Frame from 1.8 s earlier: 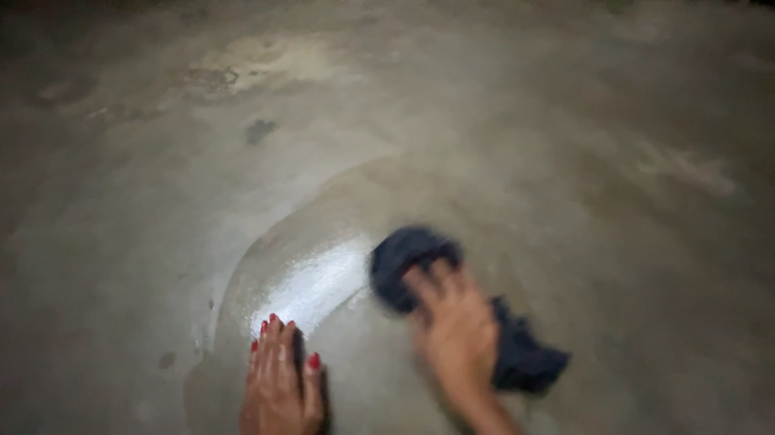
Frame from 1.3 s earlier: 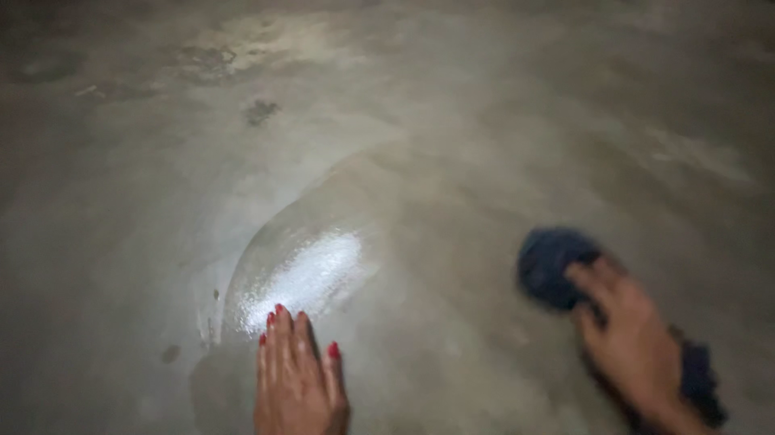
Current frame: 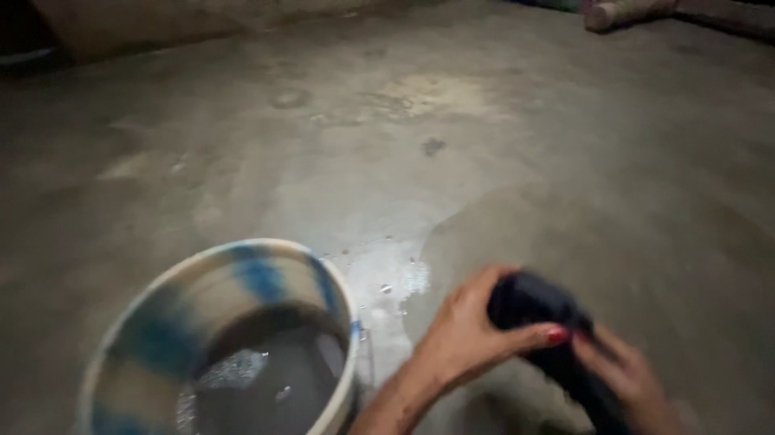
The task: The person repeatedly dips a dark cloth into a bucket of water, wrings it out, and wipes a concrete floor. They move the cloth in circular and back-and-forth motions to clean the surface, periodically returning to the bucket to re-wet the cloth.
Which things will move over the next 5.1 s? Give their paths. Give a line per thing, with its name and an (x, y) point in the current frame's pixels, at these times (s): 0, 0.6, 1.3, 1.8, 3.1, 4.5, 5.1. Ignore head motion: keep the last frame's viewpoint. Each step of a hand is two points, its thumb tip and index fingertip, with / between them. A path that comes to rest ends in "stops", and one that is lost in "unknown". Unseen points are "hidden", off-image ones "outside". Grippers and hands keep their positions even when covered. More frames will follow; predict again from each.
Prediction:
dark navy cloth: (559, 336) (264, 361) (252, 340) (282, 348) (258, 309) (248, 379) (498, 305)
left hand: (552, 332)/(514, 269) (281, 348)/(256, 299) (228, 318)/(243, 286) (269, 333)/(273, 326) (163, 266)/(235, 270) (305, 321)/(321, 329) (503, 233)/(472, 245)
right hand: (582, 364)/(566, 340) (283, 326)/(272, 283) (288, 356)/(285, 309) (293, 363)/(291, 329) (264, 314)/(263, 269) (175, 410)/(190, 382) (550, 295)/(523, 279)

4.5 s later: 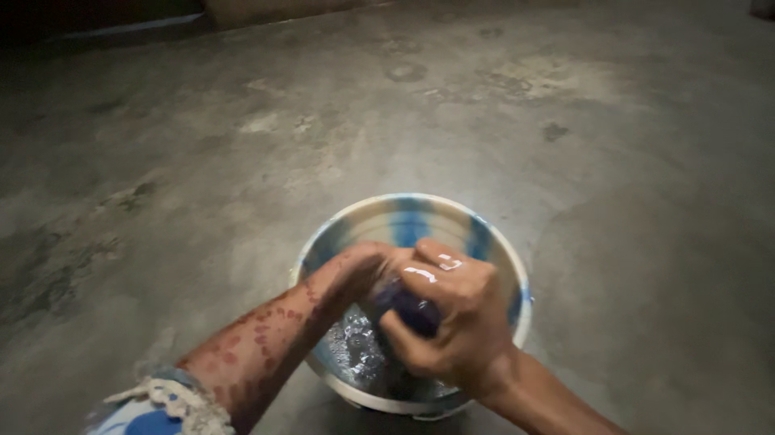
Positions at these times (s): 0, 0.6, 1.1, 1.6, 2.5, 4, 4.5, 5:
dark navy cloth: (406, 308) (653, 278) outside outside outside outside (634, 328) outside
left hand: (435, 271)/(445, 282) (685, 205)/(626, 218) (746, 332)/(730, 287) outside outside (603, 320)/(577, 291) (581, 304)/(568, 274) (710, 338)/(687, 304)
right hand: (389, 313)/(401, 293) (721, 273)/(672, 259) outside outside outside outside (617, 358)/(624, 320) outside

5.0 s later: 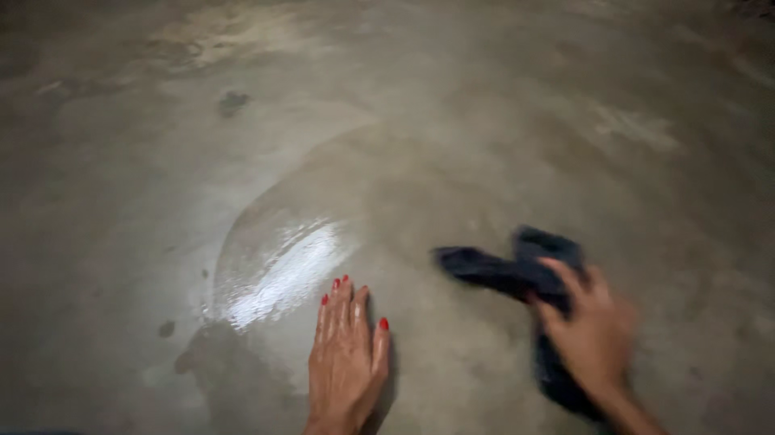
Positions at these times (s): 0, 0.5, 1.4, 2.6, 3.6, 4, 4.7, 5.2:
dark navy cloth: (542, 290) (607, 307) (650, 278) (496, 261) (441, 276) (357, 310) (586, 309) (353, 235)
left hand: (378, 323)/(355, 289) (398, 310)/(372, 271) (397, 300)/(378, 264) (406, 296)/(384, 266) (352, 316)/(336, 284) (291, 315)/(274, 286) (321, 305)/(295, 273) (316, 302)/(287, 270)
right hand: (537, 309)/(552, 268) (571, 289)/(615, 279) (612, 257)/(653, 243) (454, 256)/(489, 222) (413, 287)/(425, 243) (358, 335)/(343, 295) (563, 319)/(594, 281) (330, 242)/(335, 202)

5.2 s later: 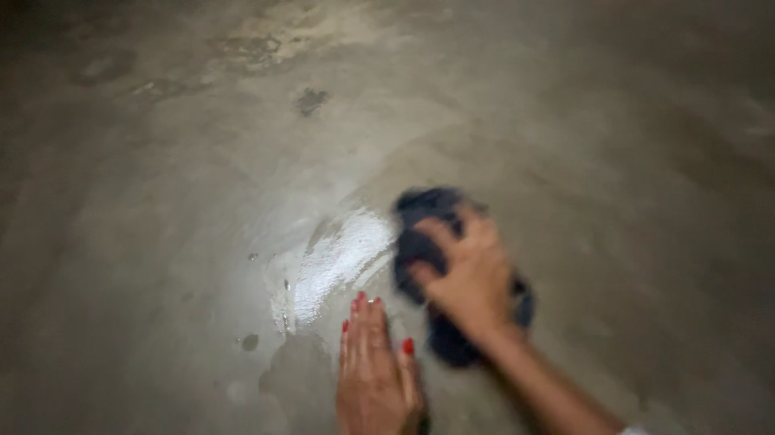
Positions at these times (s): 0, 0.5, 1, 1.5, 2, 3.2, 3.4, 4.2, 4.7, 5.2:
dark navy cloth: (446, 268) (597, 374) (452, 305) (446, 423) (663, 317) (641, 316) (605, 217) (499, 294) (310, 259) (367, 430)
left hand: (401, 346)/(369, 304) (374, 367)/(344, 327) (375, 373)/(351, 332) (370, 366)/(351, 327) (368, 363)/(352, 322) (393, 303)/(362, 261) (401, 304)/(364, 261) (305, 327)/(268, 299) (301, 332)/(247, 306) (258, 381)/(239, 339)
right hand: (417, 274)/(427, 228) (585, 400)/(603, 342) (404, 317)/(441, 262) outside/(432, 408) (622, 296)/(665, 267) (613, 281)/(661, 255) (575, 189)/(619, 168) (472, 308)/(490, 264) (279, 269)/(284, 228) outside/(353, 417)

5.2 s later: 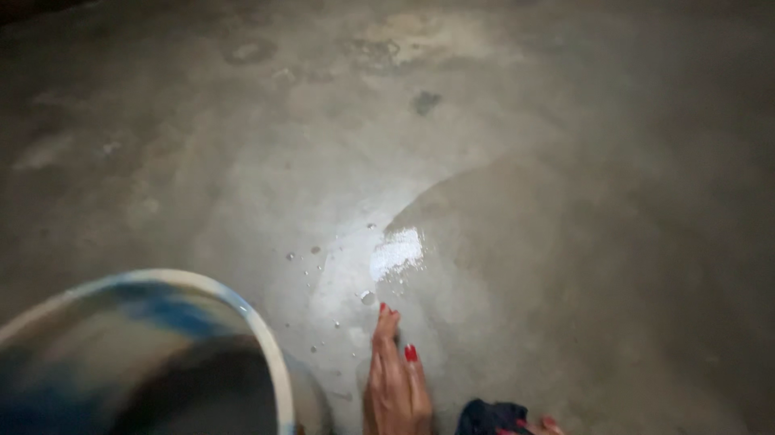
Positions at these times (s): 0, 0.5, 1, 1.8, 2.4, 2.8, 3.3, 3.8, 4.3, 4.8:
dark navy cloth: (494, 421) (597, 275) (543, 428) outside (708, 414) outside (701, 401) outside outside outside
left hand: (406, 352)/(391, 313) (412, 341)/(397, 306) (431, 365)/(423, 331) (610, 403)/(571, 341) (602, 392)/(584, 348) (622, 403)/(592, 346) (605, 395)/(579, 346) (597, 412)/(571, 358) (591, 402)/(570, 355) (603, 377)/(568, 320)
right hand: outside/(484, 405) (570, 269)/(591, 234) outside/(539, 428) outside (663, 396)/(691, 355) outside (657, 371)/(698, 343) outside (722, 405)/(765, 383) (666, 390)/(622, 350)

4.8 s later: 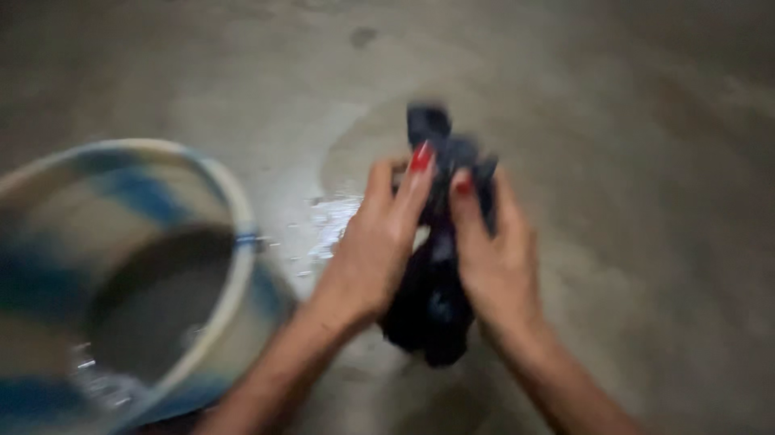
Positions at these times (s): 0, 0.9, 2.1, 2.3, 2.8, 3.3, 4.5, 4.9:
dark navy cloth: (438, 242) (181, 316) (96, 309) (17, 260) (32, 253) (54, 252) (15, 337) (268, 200)
left hand: (414, 170)/(415, 161) (190, 313)/(175, 273) (82, 277)/(105, 228) outside outside outside (84, 232)/(130, 243) (220, 82)/(238, 127)
right hand: (457, 181)/(448, 177) (55, 288)/(78, 256) (68, 208)/(109, 187) (93, 160)/(124, 194) (64, 180)/(40, 191) (93, 184)/(105, 227) outside (277, 185)/(302, 176)

